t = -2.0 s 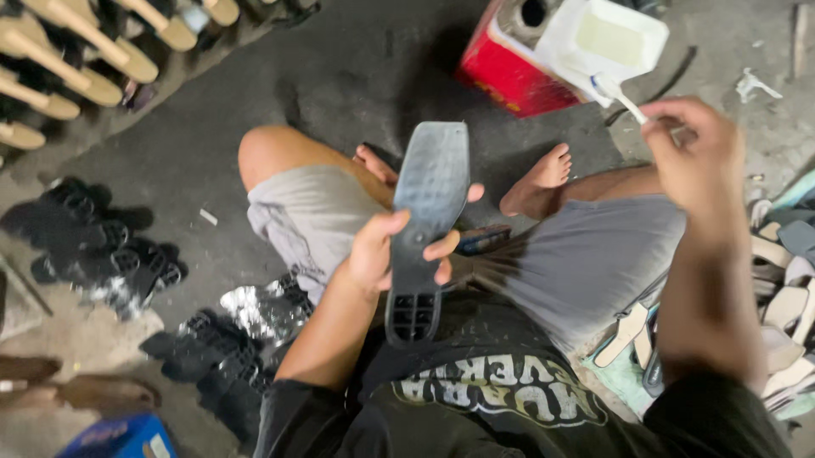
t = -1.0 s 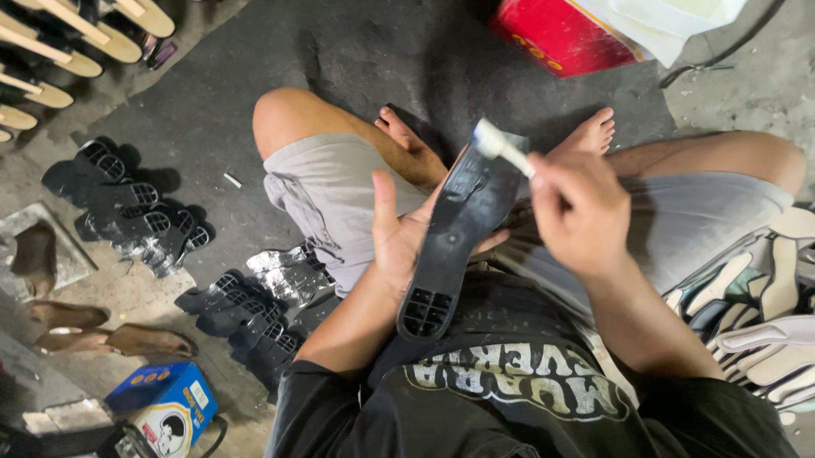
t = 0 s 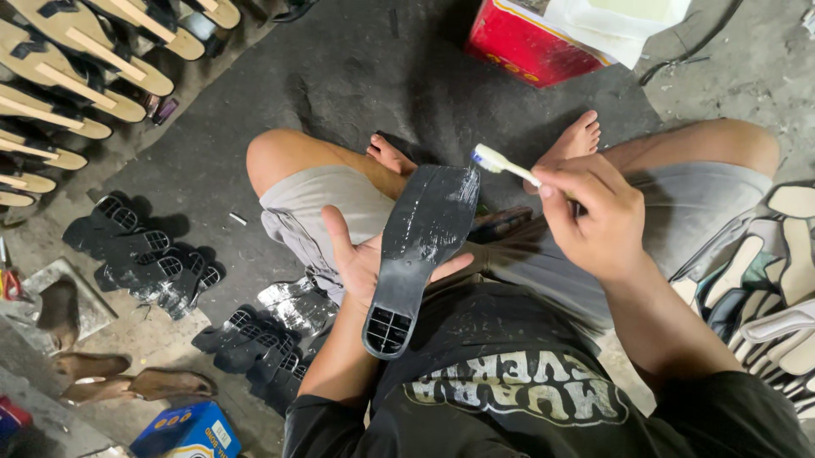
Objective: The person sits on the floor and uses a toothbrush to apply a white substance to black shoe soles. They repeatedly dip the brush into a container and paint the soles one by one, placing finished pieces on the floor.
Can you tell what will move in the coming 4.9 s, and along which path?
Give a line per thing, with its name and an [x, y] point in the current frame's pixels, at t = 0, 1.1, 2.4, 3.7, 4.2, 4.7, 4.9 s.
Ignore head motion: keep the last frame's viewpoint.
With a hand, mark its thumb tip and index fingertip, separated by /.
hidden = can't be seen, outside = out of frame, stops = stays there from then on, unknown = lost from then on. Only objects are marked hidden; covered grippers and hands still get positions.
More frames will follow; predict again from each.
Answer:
white and blue toothbrush: [522, 173] outside [466, 243] [579, 72] [680, 35] [519, 187] [516, 218]
black shoe sole: [418, 257] [439, 238] [440, 208] [433, 148] [406, 133] [431, 145] [389, 152]
left hand: [319, 216]/[435, 196] [366, 206]/[444, 194] [322, 227]/[439, 164] [427, 226]/[441, 175] [409, 224]/[427, 179] [441, 240]/[445, 192] [423, 252]/[422, 191]
right hand: [542, 189]/[538, 180] [674, 6]/[670, 0] [488, 237]/[487, 235] [599, 104]/[603, 90] [705, 42]/[690, 32] [531, 196]/[530, 186] [532, 208]/[531, 206]

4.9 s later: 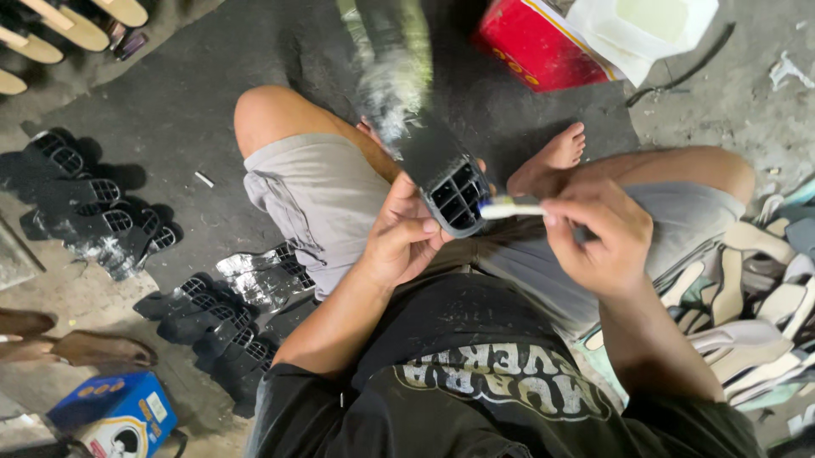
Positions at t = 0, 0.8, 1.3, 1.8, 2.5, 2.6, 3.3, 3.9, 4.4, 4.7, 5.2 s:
white and blue toothbrush: [532, 209] [526, 195] [459, 221] [531, 79] [507, 81] [505, 84] [588, 43] outside outside outside [603, 187]
black shoe sole: [414, 121] [402, 266] [395, 269] [241, 231] [294, 314] [289, 316] [316, 342] hidden hidden hidden hidden
black shoe sole: hidden hidden hidden hidden hidden hidden hidden hidden outside outside [446, 127]
left hand: [433, 232]/[441, 168] [458, 194]/[428, 205] [444, 193]/[430, 198] [207, 252]/[206, 230] [313, 317]/[302, 302] [308, 320]/[295, 306] [320, 344]/[324, 321] [301, 223]/[293, 211] [338, 191]/[261, 176] [354, 189]/[274, 170] [474, 119]/[457, 73]
right hand: [548, 201]/[551, 197] [542, 205]/[547, 201] [489, 207]/[492, 199] [556, 108]/[553, 105] [529, 103]/[523, 97] [525, 104]/[518, 96] [550, 63]/[566, 90] [663, 47]/[666, 28] outside outside [539, 199]/[554, 180]

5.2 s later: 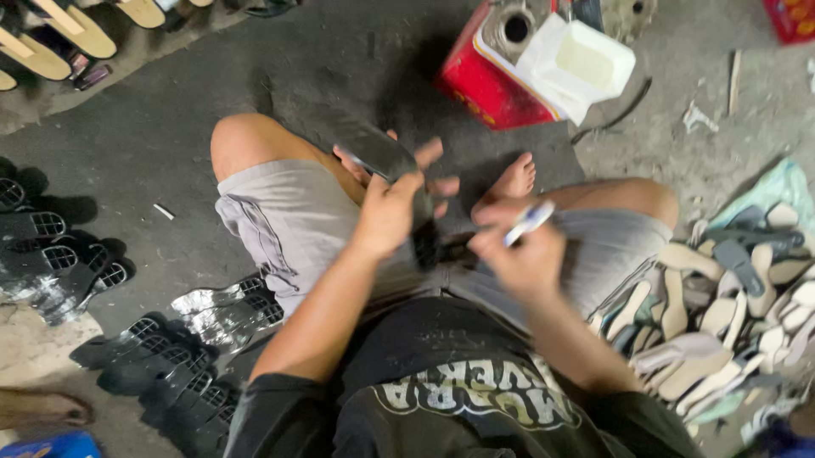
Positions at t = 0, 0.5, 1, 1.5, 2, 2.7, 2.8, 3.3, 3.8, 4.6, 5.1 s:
white and blue toothbrush: [528, 223] [587, 60] [568, 149] [456, 234] [456, 248] [510, 174] [499, 182] [576, 124] [599, 109] [477, 215] [464, 244]
black shoe sole: [388, 172] [386, 251] [407, 232] [432, 248] [421, 247] [418, 255] [419, 249] [415, 248] [397, 219] [445, 246] [430, 215]
left hand: [413, 165]/[397, 125] [397, 259]/[394, 210] [406, 260]/[408, 181] [436, 281]/[434, 190] [421, 282]/[430, 205] [408, 291]/[422, 216] [404, 285]/[419, 215] [411, 273]/[414, 208] [391, 247]/[395, 183] [423, 299]/[440, 206] [361, 217]/[430, 179]
right hand: [475, 234]/[487, 217] [607, 74]/[601, 70] [583, 167]/[584, 157] [473, 230]/[473, 221] [480, 237]/[483, 233] [528, 188]/[530, 182] [521, 188]/[524, 181] [582, 141]/[580, 135] [621, 119]/[617, 115] [496, 221]/[496, 212] [480, 247]/[482, 238]

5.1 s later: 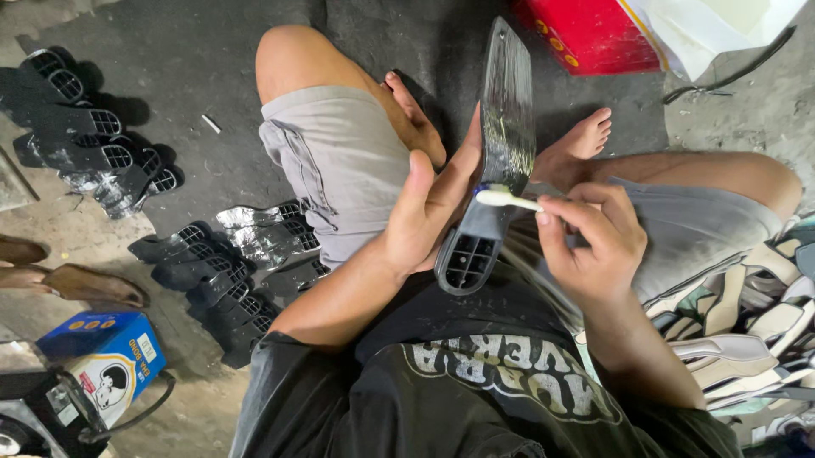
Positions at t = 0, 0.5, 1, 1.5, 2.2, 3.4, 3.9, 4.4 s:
white and blue toothbrush: [525, 204] [561, 160] [581, 237] [750, 5] [581, 194] [526, 234] [545, 154] [585, 76]
black shoe sole: [494, 165] [498, 174] [491, 120] [478, 145] [470, 108] [432, 234] [370, 186] hidden
left hand: [414, 157]/[501, 120] [386, 151]/[494, 115] [412, 143]/[465, 86] [475, 193]/[485, 160] [466, 191]/[478, 147] [464, 198]/[457, 185] [468, 201]/[448, 134] [145, 188]/[173, 174]
right hand: [543, 210]/[548, 200] [581, 181]/[584, 175] [516, 240]/[532, 203] [751, 30]/[758, 5] [587, 200]/[587, 185] [543, 230]/[552, 224] [553, 166]/[561, 165] [601, 110]/[596, 100]

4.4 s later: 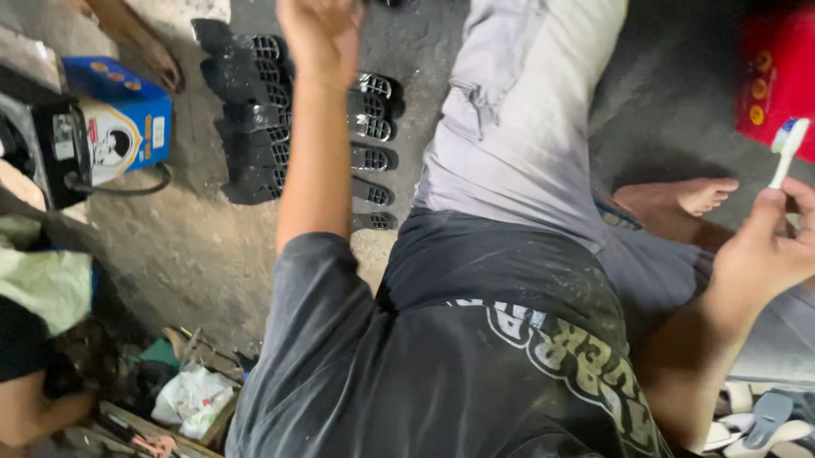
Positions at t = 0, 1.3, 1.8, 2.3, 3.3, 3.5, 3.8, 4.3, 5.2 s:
white and blue toothbrush: [784, 159] hidden outside outside [739, 227] [797, 210] outside outside [801, 198]
black shoe sole: hidden hidden outside outside [656, 281] [654, 281] [659, 262] [686, 218] [679, 215]
left hand: outside [500, 36]/outside [493, 37]/outside [718, 123]/[786, 11] [664, 282]/[647, 258] [690, 269]/[675, 291] [708, 236]/[691, 283] [703, 172]/[727, 212] [687, 88]/[773, 147]

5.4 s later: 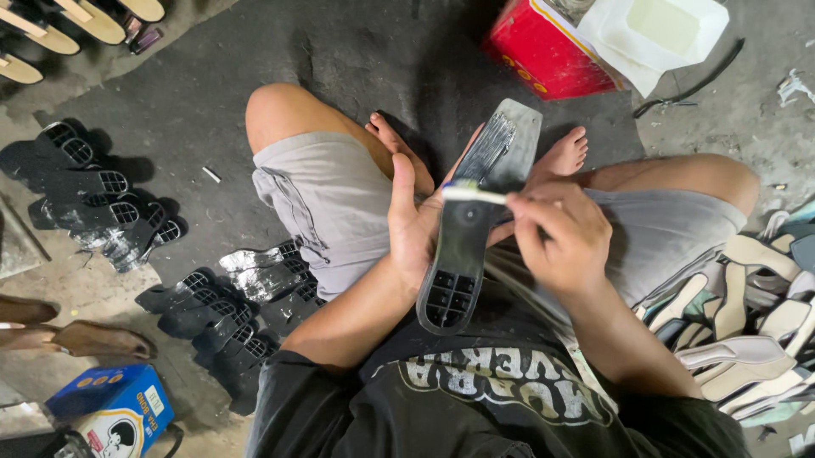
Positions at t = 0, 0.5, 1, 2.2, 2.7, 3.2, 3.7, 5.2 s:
white and blue toothbrush: [494, 197] [576, 148] [553, 171] [692, 65] [694, 64] [521, 184] [509, 208] [585, 248]
black shoe sole: [474, 216] [464, 217] [455, 222] [450, 224] [451, 197] [485, 186] [489, 197] [481, 137]
left hand: [389, 156]/[489, 138] [373, 160]/[491, 162] [361, 166]/[482, 163] [389, 171]/[459, 176] [363, 166]/[450, 147] [373, 163]/[478, 130] [372, 192]/[498, 145] [404, 169]/[484, 119]
right hand: [521, 206]/[518, 198] [588, 178]/[591, 171] [589, 190]/[588, 182] [706, 86]/[701, 69] [717, 76]/[713, 65] [549, 193]/[547, 185] [542, 213]/[540, 207] [517, 270]/[525, 229]

